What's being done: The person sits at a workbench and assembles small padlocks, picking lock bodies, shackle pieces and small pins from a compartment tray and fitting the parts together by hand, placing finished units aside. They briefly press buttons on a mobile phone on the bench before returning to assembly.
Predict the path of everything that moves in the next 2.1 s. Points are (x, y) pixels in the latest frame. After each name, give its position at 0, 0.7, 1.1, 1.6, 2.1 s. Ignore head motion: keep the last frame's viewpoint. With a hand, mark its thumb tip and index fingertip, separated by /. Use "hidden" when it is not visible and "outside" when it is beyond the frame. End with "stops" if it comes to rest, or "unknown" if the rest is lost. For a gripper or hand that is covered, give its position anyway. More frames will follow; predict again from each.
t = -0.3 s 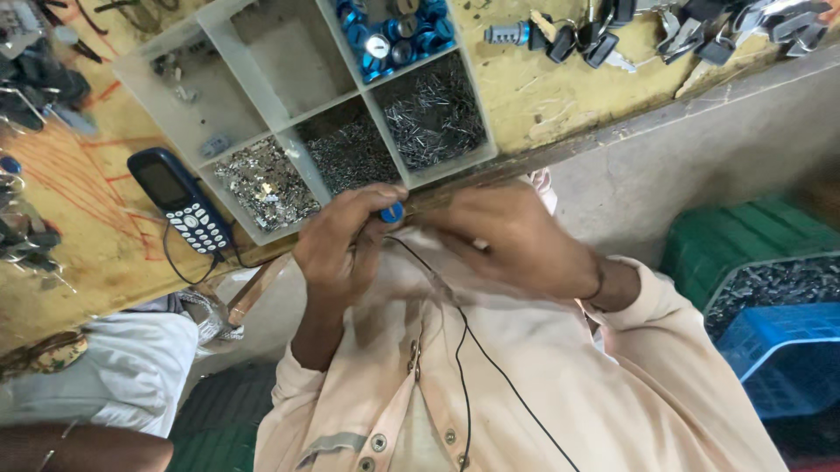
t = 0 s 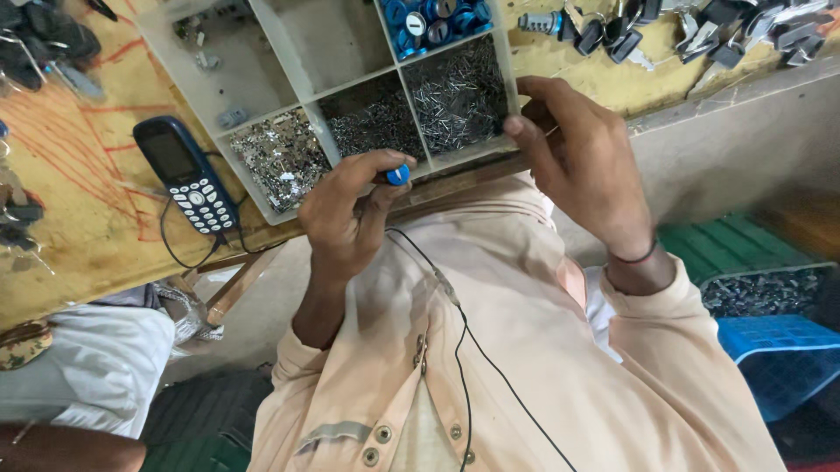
blue lock cylinder: (396, 174) (367, 173) (365, 171) (393, 170) (403, 166)
left hand: (402, 177)/(394, 158) (368, 180)/(362, 157) (365, 178)/(360, 154) (398, 177)/(382, 153) (393, 172)/(382, 150)
right hand: (529, 118)/(527, 98) (617, 67)/(607, 44) (511, 123)/(514, 112) (506, 138)/(498, 126) (413, 185)/(424, 152)

